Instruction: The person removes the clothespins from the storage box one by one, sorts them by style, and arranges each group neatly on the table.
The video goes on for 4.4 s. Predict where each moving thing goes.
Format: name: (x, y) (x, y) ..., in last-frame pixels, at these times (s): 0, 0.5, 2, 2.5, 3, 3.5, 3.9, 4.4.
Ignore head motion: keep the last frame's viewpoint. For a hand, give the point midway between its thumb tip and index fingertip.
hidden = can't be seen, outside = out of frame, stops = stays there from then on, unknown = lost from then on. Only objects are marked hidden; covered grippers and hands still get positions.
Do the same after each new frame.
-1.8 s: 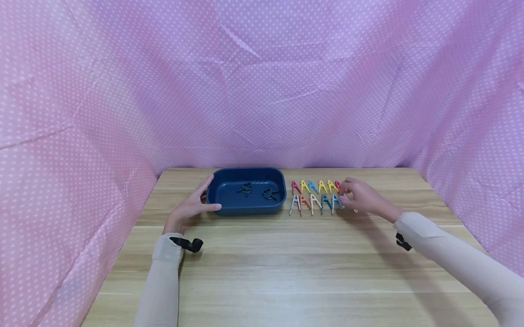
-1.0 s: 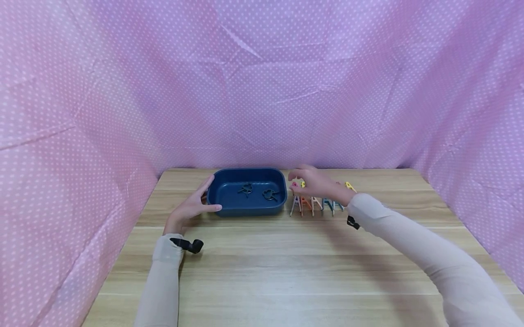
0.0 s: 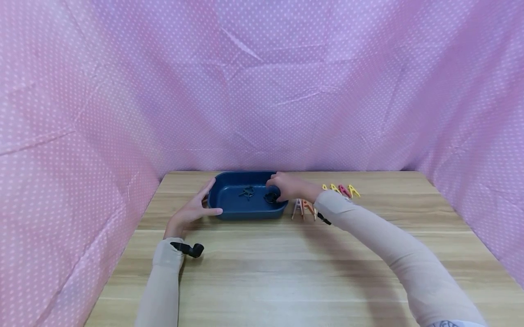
dark green clip: (273, 198) (272, 195) (264, 195) (263, 195) (260, 192) (258, 190) (261, 187) (271, 183)
right hand: (270, 196) (269, 197) (257, 199) (256, 200) (254, 195) (252, 192) (256, 189) (265, 185)

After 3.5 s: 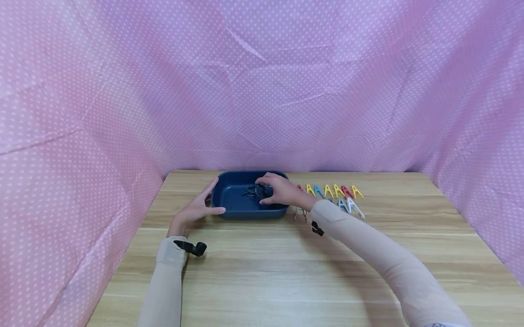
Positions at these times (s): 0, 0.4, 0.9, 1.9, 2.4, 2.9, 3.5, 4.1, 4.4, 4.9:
dark green clip: (261, 192) (264, 189) (275, 185) (306, 205) (306, 217) (303, 224) stops
right hand: (255, 194) (259, 191) (269, 187) (301, 208) (302, 220) (299, 228) (296, 231) stops

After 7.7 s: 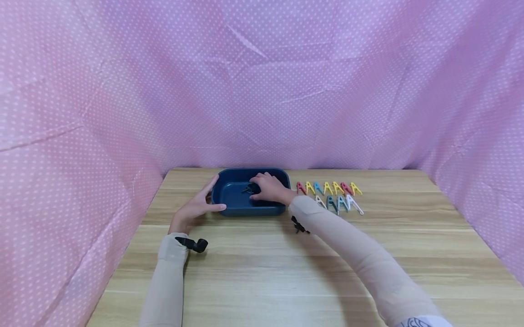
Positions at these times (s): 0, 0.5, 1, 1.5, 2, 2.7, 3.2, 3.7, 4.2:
dark green clip: (250, 190) (250, 190) (250, 192) (251, 193) (251, 193) (251, 194) (252, 194) (256, 193) (264, 189)
right hand: (247, 191) (247, 191) (246, 194) (248, 194) (247, 194) (247, 196) (249, 196) (253, 195) (261, 190)

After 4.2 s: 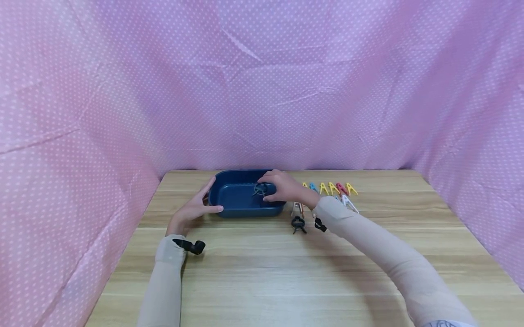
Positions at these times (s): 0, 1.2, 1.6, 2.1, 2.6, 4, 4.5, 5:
dark green clip: (260, 190) (295, 197) (305, 206) (315, 217) (316, 224) stops
right hand: (258, 191) (294, 199) (305, 209) (314, 220) (316, 225) (313, 229) (314, 228) (312, 224)

